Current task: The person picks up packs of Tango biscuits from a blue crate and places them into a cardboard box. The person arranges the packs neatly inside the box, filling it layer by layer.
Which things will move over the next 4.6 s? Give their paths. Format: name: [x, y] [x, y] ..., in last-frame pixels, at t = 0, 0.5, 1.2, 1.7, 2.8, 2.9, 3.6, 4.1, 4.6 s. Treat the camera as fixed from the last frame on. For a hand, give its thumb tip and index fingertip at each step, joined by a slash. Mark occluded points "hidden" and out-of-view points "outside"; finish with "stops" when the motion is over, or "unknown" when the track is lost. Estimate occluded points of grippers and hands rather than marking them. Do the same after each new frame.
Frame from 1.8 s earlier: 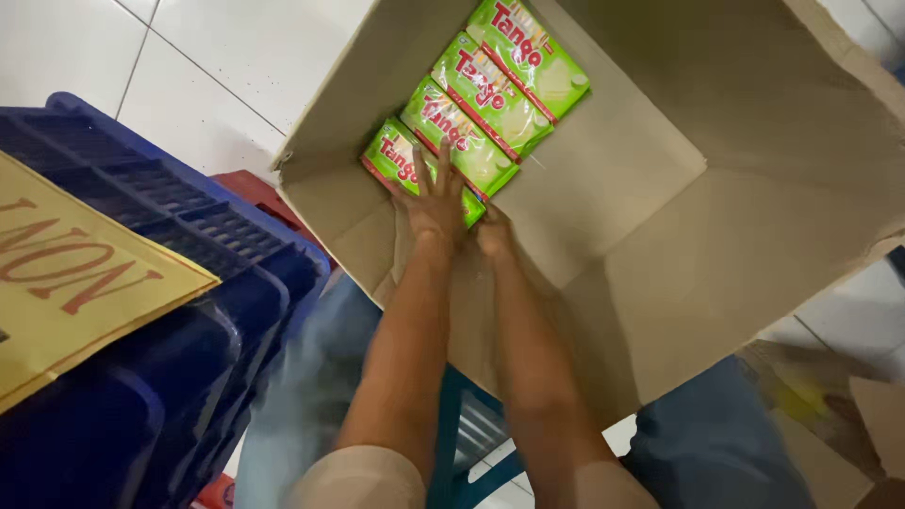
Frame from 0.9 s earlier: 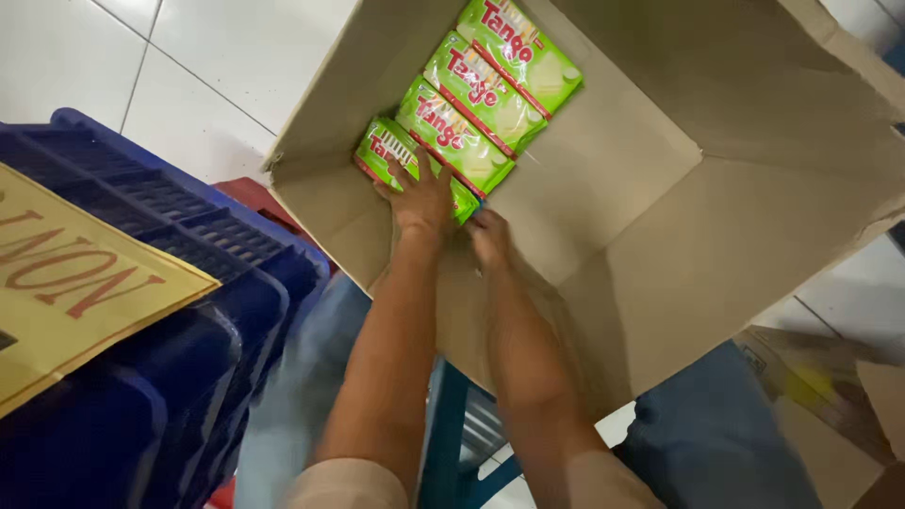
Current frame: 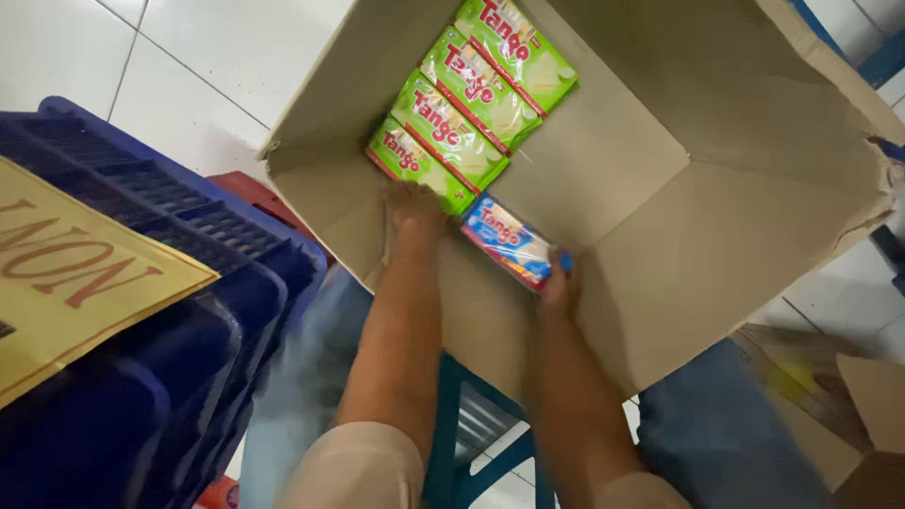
open cardboard box: [587, 191] [587, 191] [587, 191] [587, 191] [595, 178] [589, 144] [631, 162] [578, 397] [578, 397]
blue Tango pack: [512, 243] [460, 180] [398, 163] [397, 165] [424, 290] stops
left hand: [439, 207]/[426, 198] [380, 167]/[389, 175] [441, 193]/[394, 158] [430, 196]/[401, 176] [427, 382]/[440, 348] [412, 476]/[434, 438] outside outside outside
right hand: [549, 253]/[559, 260] [509, 195]/[513, 195] [432, 179]/[413, 194] [424, 210]/[430, 205] [603, 327]/[580, 303] [589, 322]/[579, 301] [594, 313]/[606, 260] outside outside

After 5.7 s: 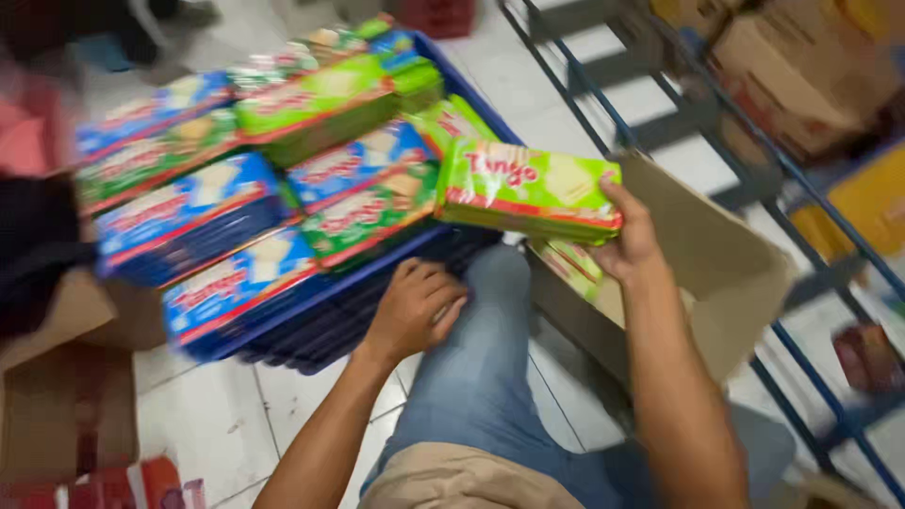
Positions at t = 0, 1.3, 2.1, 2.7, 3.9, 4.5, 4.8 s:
open cardboard box: [679, 276] [663, 274] [657, 290] [662, 295] [652, 277] stops
stack of light green Tango packs: [529, 191] [564, 273] [558, 280] [558, 288] hidden hidden hidden
stack of light green Tango packs: [314, 102] [314, 102] [314, 102] [314, 102] [314, 102] [309, 141] [299, 139]
left hand: [468, 308]/[466, 304] [555, 227]/[563, 205] [549, 238]/[558, 217] [548, 235]/[558, 221] [272, 336]/[266, 315] [283, 335]/[270, 322] [287, 332]/[273, 325]
right hand: [597, 184]/[571, 186] [583, 293]/[590, 287] [559, 289]/[573, 275] [589, 298]/[609, 320] [367, 154]/[389, 126] [350, 124]/[389, 117] [349, 121]/[363, 125]

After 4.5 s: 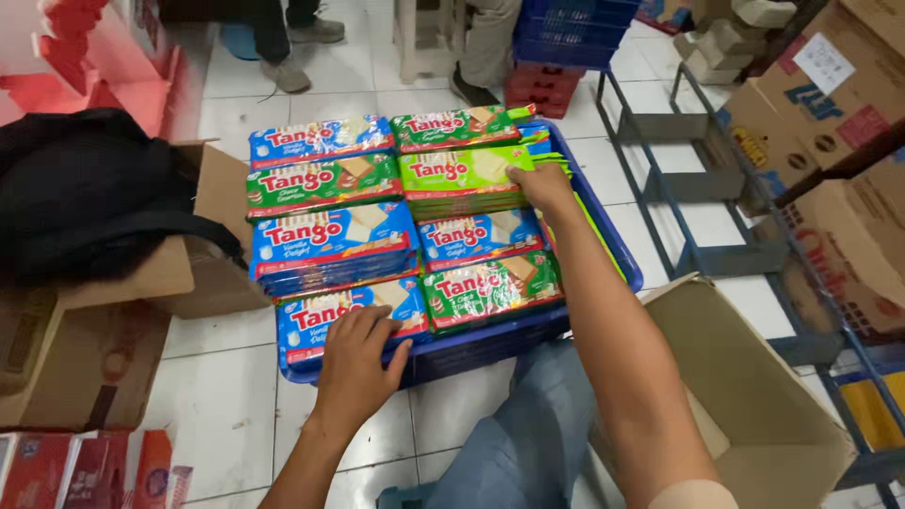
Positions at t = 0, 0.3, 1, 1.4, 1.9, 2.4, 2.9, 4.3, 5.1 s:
open cardboard box: [728, 403] [728, 403] [728, 403] [728, 403] [735, 383] [737, 373] [745, 371] [745, 346] [745, 346]
stack of light green Tango packs: [467, 177] [466, 176] [660, 229] [744, 332] [652, 367] [622, 363] [619, 360] hidden hidden
left hand: [410, 349]/[401, 333] [411, 347]/[399, 336] [626, 382]/[622, 374] [694, 292]/[690, 292] [655, 316]/[646, 295] [646, 328]/[636, 298] [643, 331]/[634, 300] [450, 321]/[444, 282] [451, 323]/[444, 289]
right hand: [508, 174]/[536, 177] [513, 172]/[520, 178] [725, 254]/[736, 237] [782, 373]/[794, 377] [673, 390]/[689, 399] [634, 385]/[647, 389] [629, 379]/[643, 371] [501, 202]/[509, 178] [460, 136]/[511, 130]

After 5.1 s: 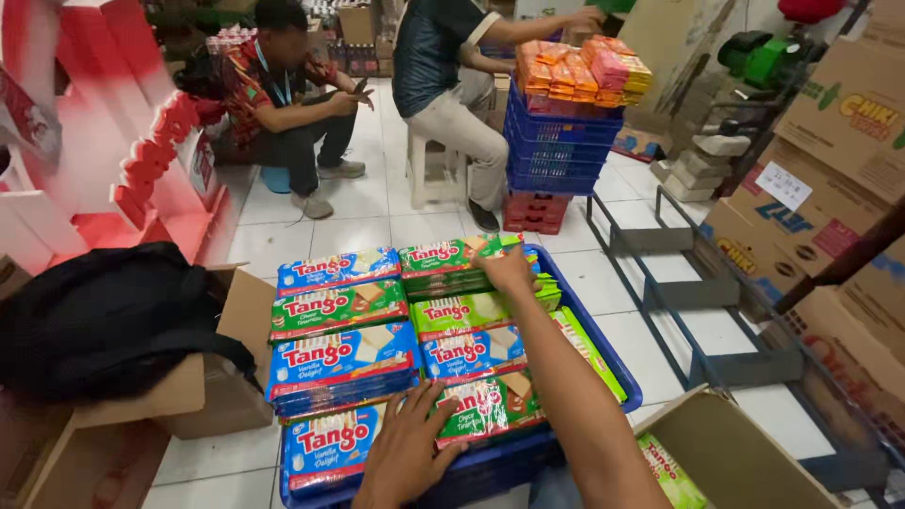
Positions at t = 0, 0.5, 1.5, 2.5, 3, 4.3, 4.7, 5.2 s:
open cardboard box: [721, 460] [721, 460] [721, 460] [790, 463] [788, 479] outside outside outside
stack of dark green Tango packs: [451, 262] [460, 272] [785, 446] [674, 474] [666, 464] [673, 457] stops
left hand: [465, 449]/[457, 411] [468, 450]/[460, 411] [713, 464]/[712, 452] [656, 450]/[657, 414] [654, 450]/[654, 416] [679, 447]/[671, 429] outside [459, 457]/[461, 422]
right hand: [469, 263]/[515, 256] [491, 265]/[498, 277] [833, 501]/[809, 498] [694, 501]/outside [673, 488]/[693, 485] outside outside [558, 393]/[572, 376]

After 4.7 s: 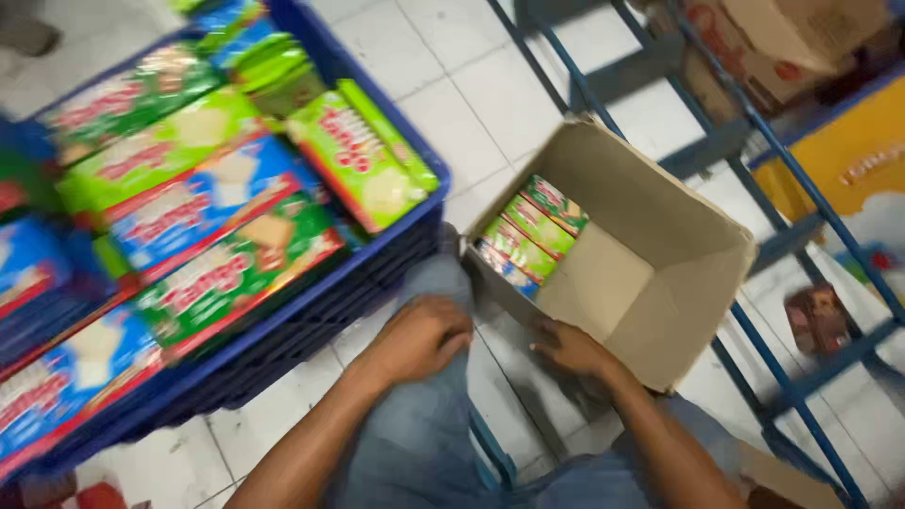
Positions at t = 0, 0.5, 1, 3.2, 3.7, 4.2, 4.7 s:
stack of dark green Tango packs: [240, 274] [240, 274] [223, 266] [617, 205] [577, 177] [580, 196] [572, 193]
left hand: [470, 345]/[465, 343] [222, 354]/[200, 318] [230, 353]/[212, 316] [644, 198]/[649, 252] [718, 458]/[725, 469] [668, 362]/[674, 381] [630, 316]/[631, 336]
right hand: [532, 345]/[533, 328] [340, 221]/[357, 190] [283, 227]/[333, 214] [626, 235]/[660, 224] [587, 210]/[613, 188] [586, 216]/[612, 214] [578, 213]/[606, 214]

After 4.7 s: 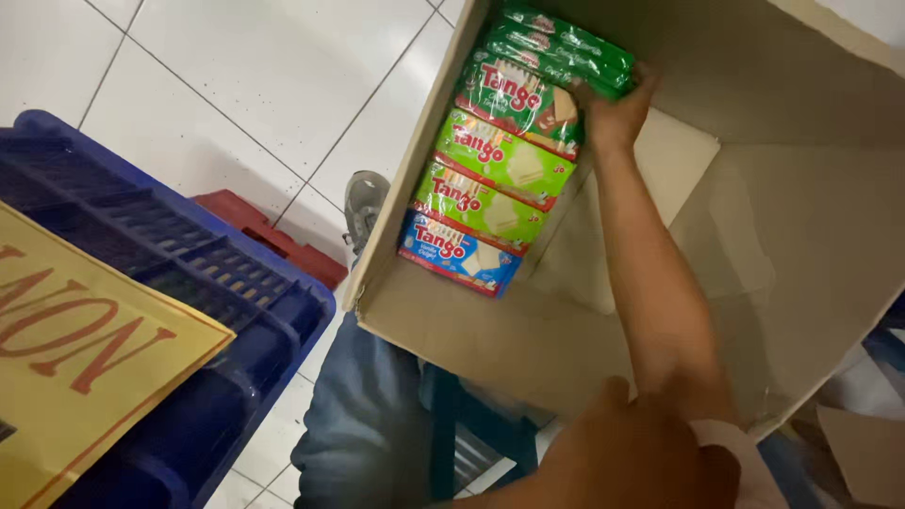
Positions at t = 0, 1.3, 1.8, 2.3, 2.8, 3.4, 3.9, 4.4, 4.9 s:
stack of dark green Tango packs: [560, 55] [545, 60] [542, 52] [543, 46] [538, 46] [556, 42] [560, 51] [547, 50] [548, 50]
left hand: [691, 490]/[692, 501] [629, 472]/[621, 458] [559, 169]/[571, 153] [544, 123]/[539, 83] [547, 139]/[538, 80] [517, 151]/[496, 81] [518, 165]/[497, 85] [518, 170]/[497, 98] [517, 168]/[495, 98]
right hand: [576, 85]/[632, 69] [561, 118]/[600, 103] [575, 119]/[605, 94] [576, 103]/[573, 99] [562, 121]/[593, 114] [506, 76]/[502, 41] [524, 68]/[517, 55] [494, 61]/[496, 62] [484, 83]/[495, 46]

